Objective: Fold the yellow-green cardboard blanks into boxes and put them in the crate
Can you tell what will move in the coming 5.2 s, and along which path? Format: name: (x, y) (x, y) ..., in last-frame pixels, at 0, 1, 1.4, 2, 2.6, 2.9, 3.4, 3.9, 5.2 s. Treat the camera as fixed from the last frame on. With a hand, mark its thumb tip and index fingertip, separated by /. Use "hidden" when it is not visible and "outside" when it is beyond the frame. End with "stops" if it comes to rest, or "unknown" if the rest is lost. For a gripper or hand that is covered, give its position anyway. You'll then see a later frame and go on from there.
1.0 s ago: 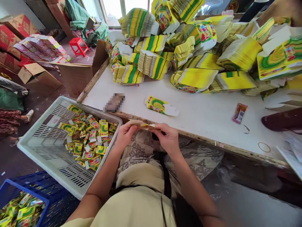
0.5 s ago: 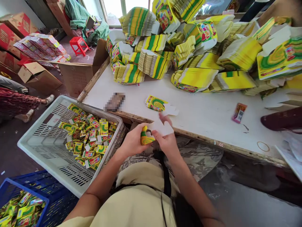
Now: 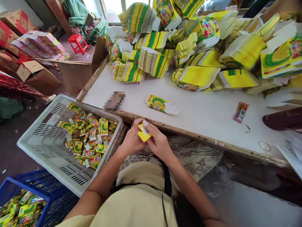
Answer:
yellow-green cardboard box blank: (144, 132) (118, 122) hidden hidden hidden hidden hidden hidden hidden
yellow-green cardboard box blank: (159, 104) (159, 104) (158, 103) (134, 126) (140, 129) (149, 132) (145, 133) (144, 130) hidden
yellow-green cardboard box blank: hidden hidden hidden (160, 106) (160, 106) (160, 106) (160, 106) (160, 106) (128, 123)
left hand: (146, 138)/(145, 122) (120, 130)/(115, 120) (131, 131)/(128, 122) (128, 122)/(134, 119) (145, 142)/(137, 114) (149, 141)/(148, 122) (145, 139)/(144, 120) (144, 138)/(143, 125) (120, 119)/(132, 117)
right hand: (145, 137)/(143, 123) (147, 123)/(150, 110) (163, 112)/(165, 104) (135, 140)/(139, 127) (151, 131)/(145, 132) (151, 130)/(153, 116) (146, 136)/(142, 122) (149, 135)/(144, 131) (132, 142)/(138, 128)

